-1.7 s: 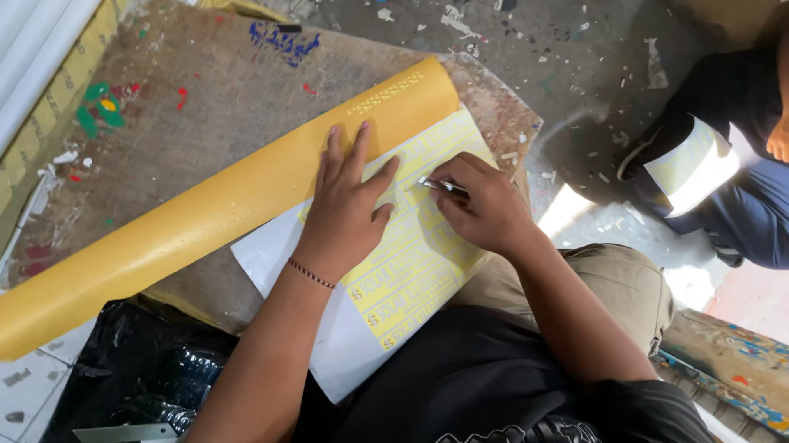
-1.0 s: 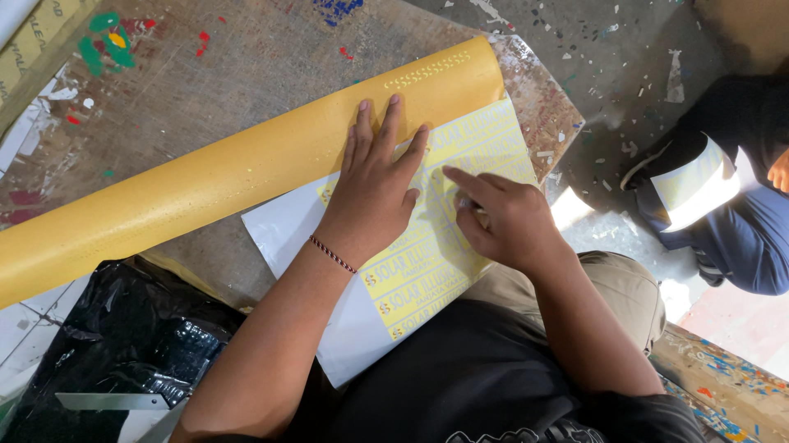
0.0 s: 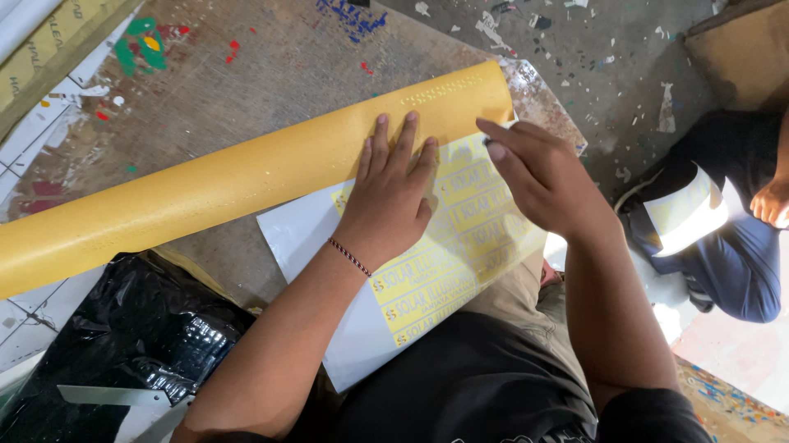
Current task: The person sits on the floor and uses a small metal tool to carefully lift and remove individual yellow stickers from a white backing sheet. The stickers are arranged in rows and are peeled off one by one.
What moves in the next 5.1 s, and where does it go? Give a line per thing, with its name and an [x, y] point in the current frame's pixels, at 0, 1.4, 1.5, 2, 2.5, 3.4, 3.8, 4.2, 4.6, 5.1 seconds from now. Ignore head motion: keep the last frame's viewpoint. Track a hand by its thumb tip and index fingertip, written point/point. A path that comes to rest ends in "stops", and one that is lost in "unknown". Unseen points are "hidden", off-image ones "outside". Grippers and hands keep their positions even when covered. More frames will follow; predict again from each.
small metal craft knife: [489, 143] [423, 105] [420, 104] [420, 105] [422, 104] [436, 97] [430, 101] [458, 105] [474, 161] [470, 180]
left hand: [421, 201]/[429, 141] [416, 200]/[424, 143] [416, 200]/[424, 143] [415, 199]/[425, 143] [415, 198]/[425, 143] [416, 197]/[426, 142] [415, 198]/[426, 141] [415, 197]/[426, 144] [415, 196]/[426, 145] [434, 197]/[437, 196]
right hand: [489, 154]/[479, 122] [422, 106]/[416, 98] [422, 107]/[417, 98] [423, 107]/[416, 101] [422, 105]/[416, 97] [435, 109]/[408, 103] [432, 116]/[407, 107] [445, 108]/[421, 97] [483, 165]/[467, 147] [475, 196]/[460, 181]

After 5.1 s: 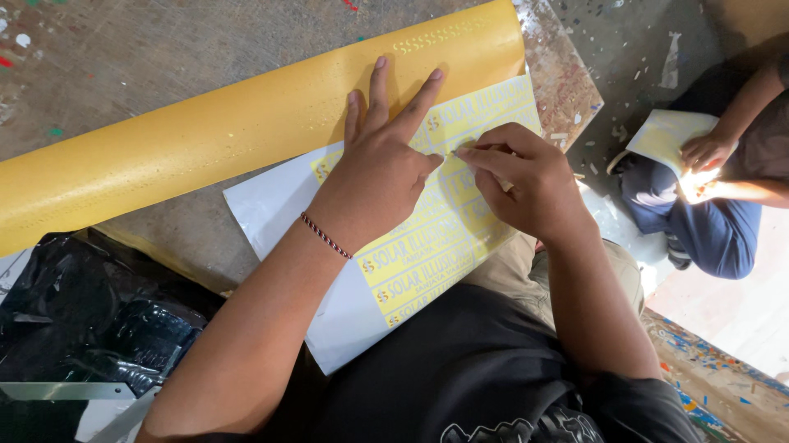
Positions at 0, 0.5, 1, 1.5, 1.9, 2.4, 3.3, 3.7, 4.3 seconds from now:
small metal craft knife: [475, 151] [478, 150] [478, 149] [477, 148] [479, 137] [503, 166] [492, 136] [450, 38] [429, 47]
left hand: [433, 171]/[436, 169] [435, 173]/[429, 175] [439, 168]/[426, 176] [428, 169]/[452, 160] [442, 163]/[431, 164] [417, 172]/[436, 106] [419, 174]/[429, 105] [416, 167]/[415, 97] [416, 158]/[410, 93]
right hand: [480, 170]/[464, 153] [477, 171]/[464, 158] [478, 170]/[463, 157] [478, 167]/[461, 154] [485, 157]/[469, 146] [493, 170]/[488, 136] [485, 148]/[477, 105] [449, 46]/[446, 34] [407, 48]/[427, 44]

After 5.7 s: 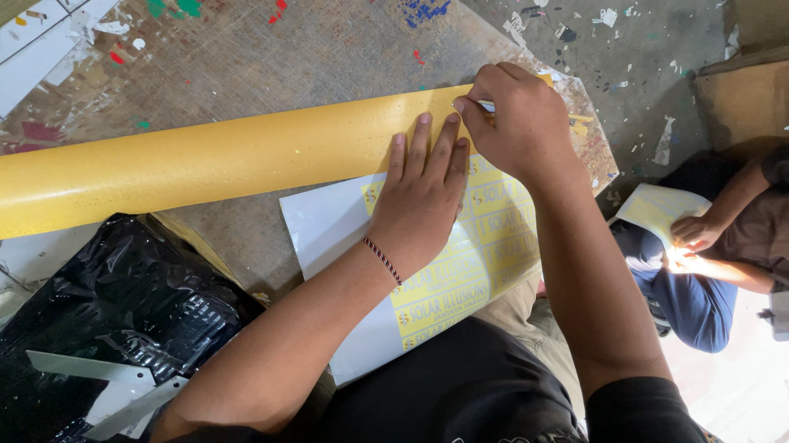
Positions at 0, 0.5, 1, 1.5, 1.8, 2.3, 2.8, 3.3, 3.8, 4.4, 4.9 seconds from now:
small metal craft knife: [483, 106] [483, 105] [485, 105] [514, 114] [526, 187] [518, 191] [512, 193] [510, 191] [508, 189] [514, 184] [505, 187]
left hand: [458, 190]/[460, 141] [456, 191]/[459, 141] [456, 191]/[458, 141] [456, 198]/[460, 140] [460, 201]/[471, 146] [467, 208]/[470, 211] [464, 208]/[468, 210] [466, 205]/[471, 205] [465, 206]/[470, 205] [468, 205]/[466, 206] [461, 207]/[459, 211]
right hand: [465, 104]/[482, 102] [463, 105]/[481, 102] [461, 104]/[482, 102] [487, 113]/[506, 114] [499, 183]/[515, 180] [500, 190]/[517, 189] [497, 190]/[512, 192] [498, 191]/[511, 192] [501, 189]/[510, 188] [495, 188]/[508, 179] [494, 187]/[509, 182]

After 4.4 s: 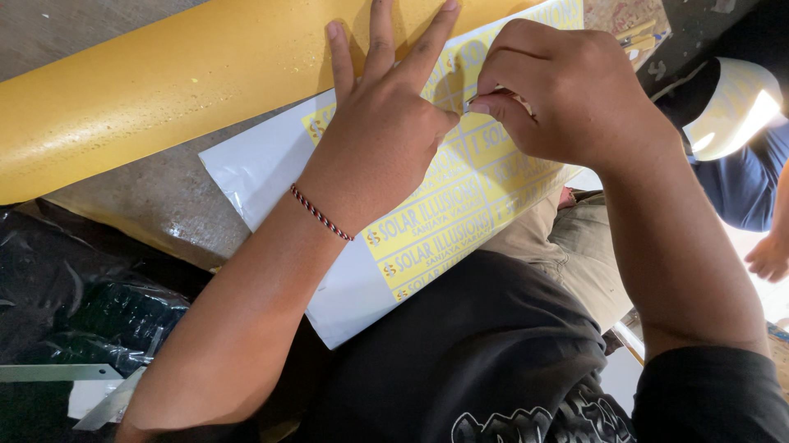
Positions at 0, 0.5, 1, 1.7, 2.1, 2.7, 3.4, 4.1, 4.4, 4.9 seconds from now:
small metal craft knife: [503, 96] [491, 103] [471, 104] [469, 104] [470, 104] [544, 8] [556, 7] [549, 12] [553, 9] [555, 7]
left hand: [445, 133]/[444, 135] [437, 137]/[435, 142] [438, 142]/[441, 139] [445, 141]/[453, 138] [442, 132]/[464, 124] [452, 124]/[463, 108] [458, 136]/[458, 137] [466, 133]/[461, 132] [454, 134]/[465, 126] [463, 128]/[469, 126]
right hand: [477, 105]/[493, 90] [476, 104]/[495, 94] [478, 100]/[489, 98] [499, 91]/[481, 101] [495, 93]/[478, 99] [487, 94]/[465, 92] [496, 95]/[484, 89] [492, 95]/[478, 101] [498, 94]/[480, 98] [497, 91]/[481, 94]

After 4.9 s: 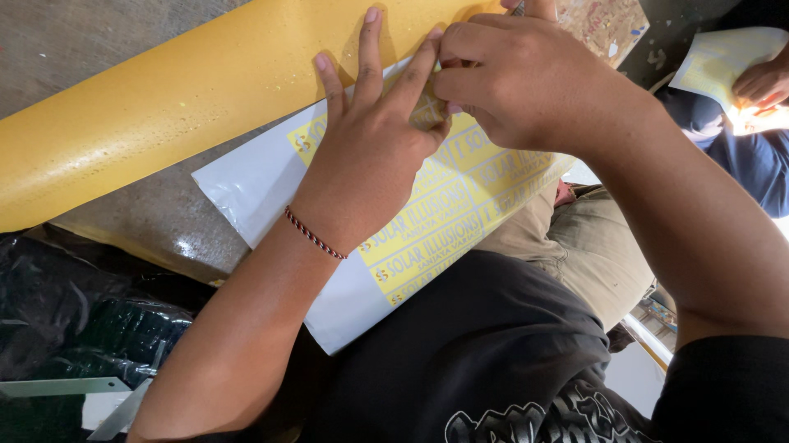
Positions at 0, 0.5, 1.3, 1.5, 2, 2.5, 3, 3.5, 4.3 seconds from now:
small metal craft knife: [518, 9] [515, 10] [491, 151] [481, 143] [453, 126] [450, 130] [503, 123] [510, 112] [500, 105]
left hand: [441, 131]/[448, 128] [443, 128]/[450, 121] [414, 138]/[432, 83] [412, 141]/[425, 84] [400, 136]/[425, 92] [402, 137]/[427, 95] [401, 136]/[427, 96] [421, 138]/[427, 130] [423, 139]/[418, 142]
right hand: [471, 93]/[455, 97] [468, 93]/[452, 93] [502, 152]/[492, 124] [480, 147]/[480, 126] [457, 135]/[462, 131] [455, 140]/[460, 138] [454, 138]/[455, 140] [461, 132]/[454, 133] [463, 129]/[455, 129]

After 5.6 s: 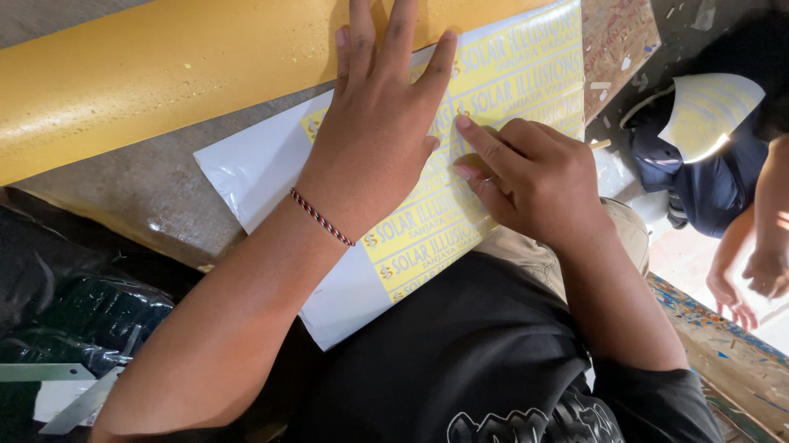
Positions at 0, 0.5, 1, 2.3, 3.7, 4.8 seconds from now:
small metal craft knife: [491, 180] [521, 178] [566, 185] [555, 236] [569, 217] outside
left hand: [430, 139]/[448, 38] [434, 136]/[455, 37] [437, 141]/[465, 42] [460, 157]/[508, 42] [470, 115]/[493, 101] [447, 75]/outside
right hand: [466, 172]/[461, 124] [492, 162]/[492, 124] [534, 161]/[536, 144] [548, 228]/[550, 239] [559, 199]/[559, 208] outside

